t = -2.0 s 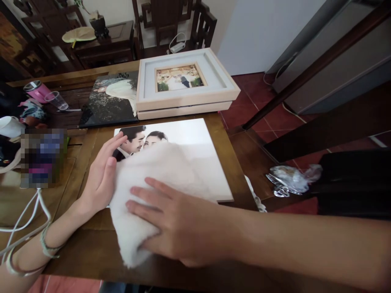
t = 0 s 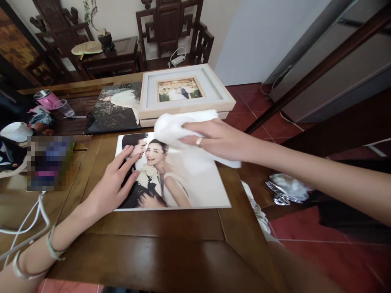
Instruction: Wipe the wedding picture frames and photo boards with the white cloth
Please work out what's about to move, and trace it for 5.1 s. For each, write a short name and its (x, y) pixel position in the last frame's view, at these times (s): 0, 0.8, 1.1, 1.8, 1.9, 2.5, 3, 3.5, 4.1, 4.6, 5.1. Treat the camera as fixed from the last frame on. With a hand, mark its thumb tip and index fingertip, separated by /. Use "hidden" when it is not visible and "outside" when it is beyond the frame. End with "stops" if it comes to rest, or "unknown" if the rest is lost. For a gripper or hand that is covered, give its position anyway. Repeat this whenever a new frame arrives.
white fluffy cloth: (192, 137) (201, 153) (200, 139) (194, 136) (193, 134) (189, 188) (178, 167) (176, 153) (181, 208) (171, 143) (165, 208)
right hand: (182, 137)/(184, 144) (205, 175)/(196, 180) (204, 156)/(207, 164) (193, 156)/(189, 159) (190, 151)/(186, 154) (189, 227)/(179, 225) (170, 200)/(160, 193) (170, 180)/(160, 176) (180, 253)/(170, 247) (159, 165)/(150, 161) (181, 251)/(164, 251)

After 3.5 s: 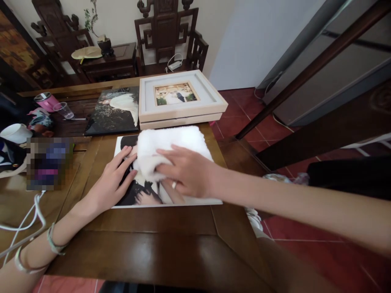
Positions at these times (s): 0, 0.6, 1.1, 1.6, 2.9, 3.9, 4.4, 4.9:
white fluffy cloth: (171, 152) (176, 203) (166, 143) (161, 203) (190, 142) (186, 151) (180, 173) (188, 162)
left hand: (135, 172)/(139, 155) (131, 169)/(136, 152) (128, 166)/(132, 147) (118, 162)/(124, 142) (135, 172)/(139, 155) stops
right hand: (166, 178)/(157, 174) (174, 243)/(165, 238) (155, 164)/(147, 160) (174, 241)/(159, 241) (182, 140)/(186, 147) (185, 170)/(185, 176) (193, 201)/(185, 212) (190, 191)/(183, 197)

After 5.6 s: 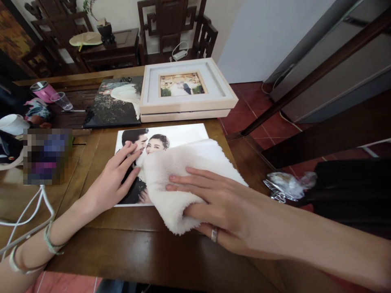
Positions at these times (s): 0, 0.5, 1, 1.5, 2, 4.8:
white fluffy cloth: (189, 179) (187, 193) (187, 155) (184, 200) (202, 162) (329, 214)
white wedding photo board with yellow stand: (169, 164) (170, 164) (169, 164) (170, 164) (168, 164) (179, 155)
right hand: (197, 216)/(185, 220) (192, 234)/(181, 233) (191, 185)/(181, 190) (193, 243)/(183, 244) (200, 193)/(189, 195) (320, 135)/(271, 131)

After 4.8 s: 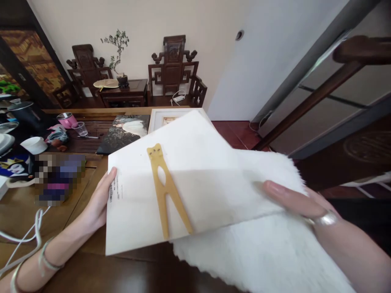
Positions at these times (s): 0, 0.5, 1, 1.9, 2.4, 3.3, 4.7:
white fluffy cloth: (269, 232) (226, 176) (204, 189) (196, 170) (218, 229) (211, 224) (181, 206)
white wedding photo board with yellow stand: (180, 186) (169, 199) (163, 198) (164, 192) (163, 190) (163, 190) (158, 191)
left hand: (121, 170)/(127, 167) (124, 173)/(124, 169) (132, 173)/(130, 172) (141, 189)/(140, 170) (142, 187)/(141, 168) (142, 189)/(139, 169) (137, 189)/(137, 171)
right hand: (253, 183)/(239, 175) (229, 199)/(223, 210) (203, 206)/(185, 210) (201, 185)/(177, 184) (199, 269)/(193, 266) (217, 265)/(185, 257) (183, 238)/(159, 229)

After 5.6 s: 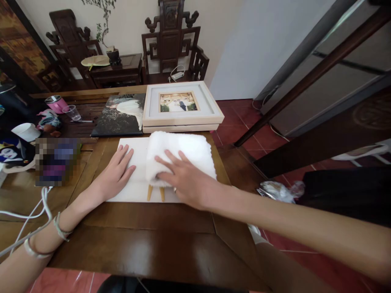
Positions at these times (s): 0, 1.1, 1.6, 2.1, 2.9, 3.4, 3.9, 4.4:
white fluffy cloth: (180, 160) (173, 163) (172, 187) (169, 165) (171, 163) (168, 159) (148, 192) (148, 145)
left hand: (135, 167)/(133, 150) (135, 165)/(135, 149) (133, 165)/(136, 149) (132, 165)/(135, 150) (131, 166)/(133, 151) (131, 164)/(134, 151) (114, 149)/(121, 140) (133, 166)/(140, 161)
right hand: (180, 184)/(156, 177) (166, 189)/(149, 179) (159, 218)/(146, 212) (156, 189)/(145, 185) (167, 189)/(148, 184) (167, 180)/(146, 177) (141, 219)/(132, 224) (146, 157)/(130, 155)

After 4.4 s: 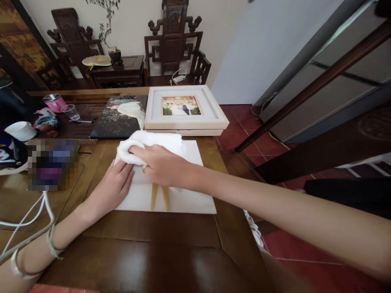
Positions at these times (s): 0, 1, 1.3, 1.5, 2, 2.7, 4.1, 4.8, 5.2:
white fluffy cloth: (152, 151) (211, 208) (198, 163) (195, 152) (216, 219) (208, 181) (210, 205) (209, 208) (189, 162)
left hand: (134, 173)/(141, 167) (135, 173)/(137, 155) (136, 173)/(137, 158) stops
right hand: (148, 164)/(131, 160) (220, 239)/(188, 239) (211, 184)/(185, 186) (208, 170)/(184, 169) (242, 258)/(195, 257) (215, 212)/(183, 205) (222, 238)/(196, 244) (215, 244)/(188, 243) (189, 185)/(164, 176)

